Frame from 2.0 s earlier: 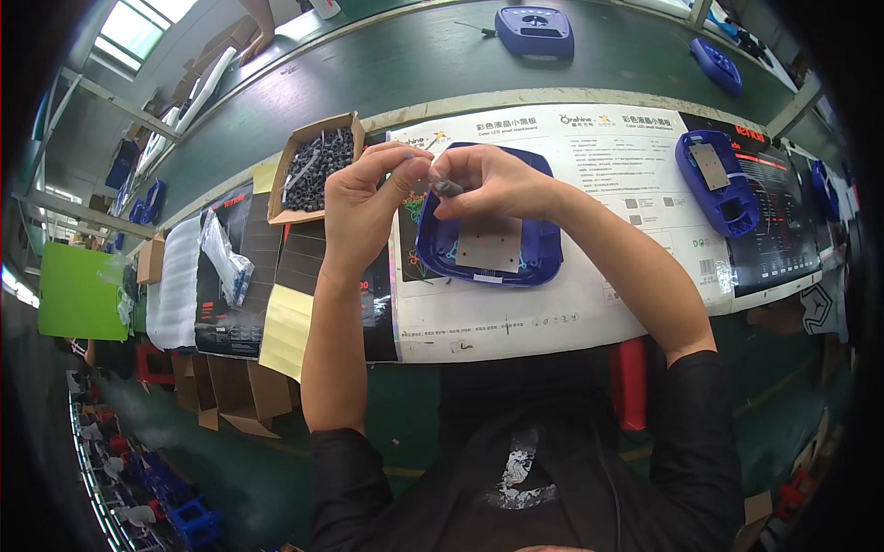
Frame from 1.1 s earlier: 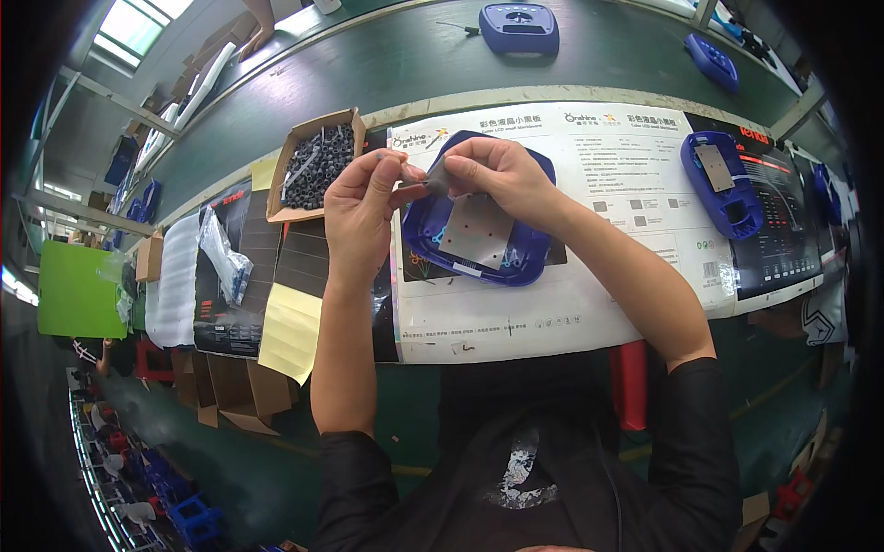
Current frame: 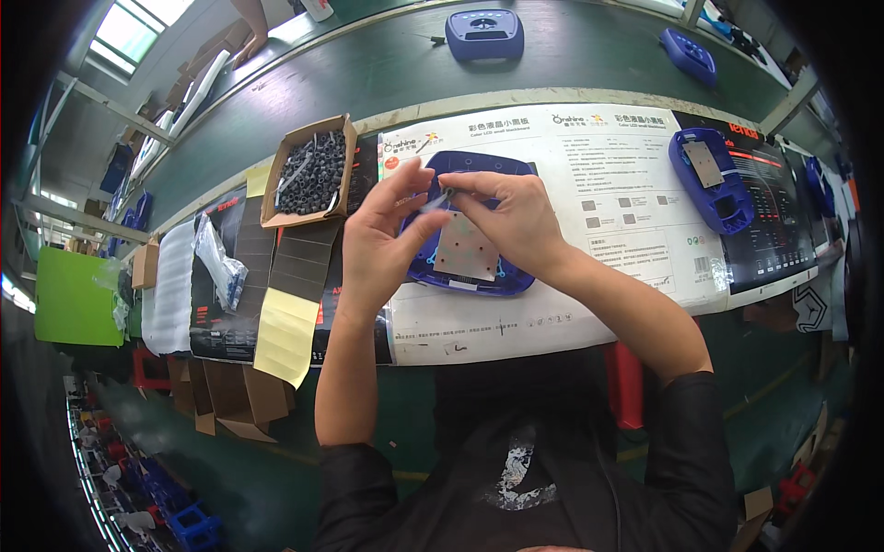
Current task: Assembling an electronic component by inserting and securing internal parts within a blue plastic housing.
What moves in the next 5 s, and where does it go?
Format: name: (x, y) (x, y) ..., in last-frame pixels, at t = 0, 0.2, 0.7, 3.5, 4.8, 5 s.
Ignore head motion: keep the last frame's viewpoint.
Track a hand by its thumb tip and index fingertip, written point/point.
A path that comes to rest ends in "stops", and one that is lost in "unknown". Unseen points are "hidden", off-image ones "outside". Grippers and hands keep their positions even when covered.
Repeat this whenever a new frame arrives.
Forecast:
blue plastic housing with metal plate: (470, 229) (471, 229) (490, 33) stops
blue plastic housing with metal plate: (710, 178) (710, 178) (710, 178) (732, 174) (529, 240) (529, 241)
white ribbon cable: (434, 204) (447, 198) (468, 180) hidden hidden hidden
white ribbon cable: hidden hidden hidden hidden (504, 149) (520, 169)
left hand: (446, 214)/(432, 167) (445, 208)/(438, 166) (446, 205)/(447, 194) (295, 186)/(293, 171) (310, 167)/(306, 166) (374, 128)/(381, 116)
right hand: (457, 200)/(445, 177) (455, 197)/(443, 168) (443, 221)/(439, 154) (726, 178)/(726, 167) (493, 144)/(477, 132) (514, 150)/(497, 134)

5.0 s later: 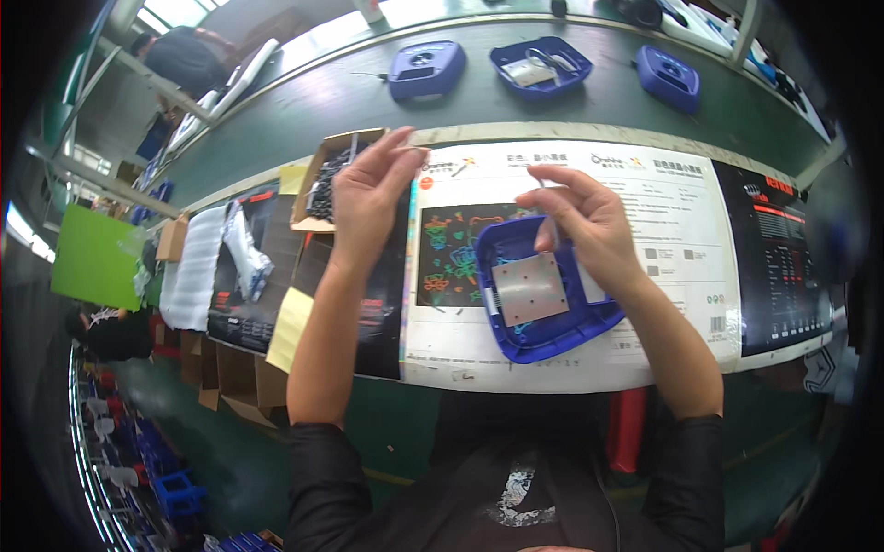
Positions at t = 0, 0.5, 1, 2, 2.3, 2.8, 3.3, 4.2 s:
small black ferrite ring: hidden (509, 172) (504, 176) (513, 187) (512, 185) (514, 188) (540, 196) hidden
white ribbon cable: (548, 214) (540, 226) (531, 222) (537, 226) (536, 226) (537, 227) (541, 229) (544, 239)
left hand: (410, 153)/(418, 140) (487, 174)/(505, 157) (485, 180)/(500, 155) (499, 189)/(511, 157) (500, 190)/(510, 157) (501, 191)/(513, 157) (529, 208)/(539, 191) (529, 226)/(540, 214)
right hand: (545, 195)/(531, 175) (544, 220)/(530, 230) (537, 230)/(525, 242) (540, 235)/(530, 244) (540, 236)/(530, 245) (542, 234)/(530, 244) (544, 205)/(545, 186) (566, 253)/(561, 237)

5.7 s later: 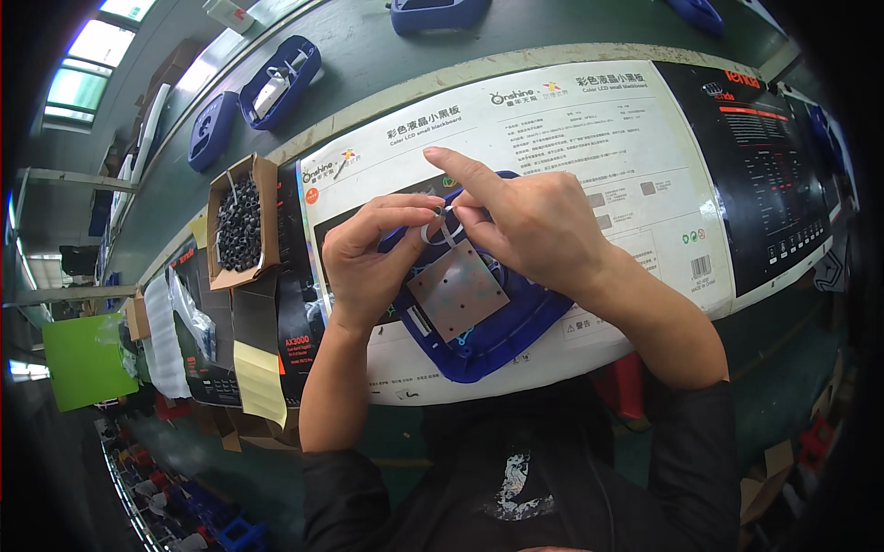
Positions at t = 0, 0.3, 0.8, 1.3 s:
right hand: (466, 213)/(432, 151) (455, 226)/(428, 164) stops

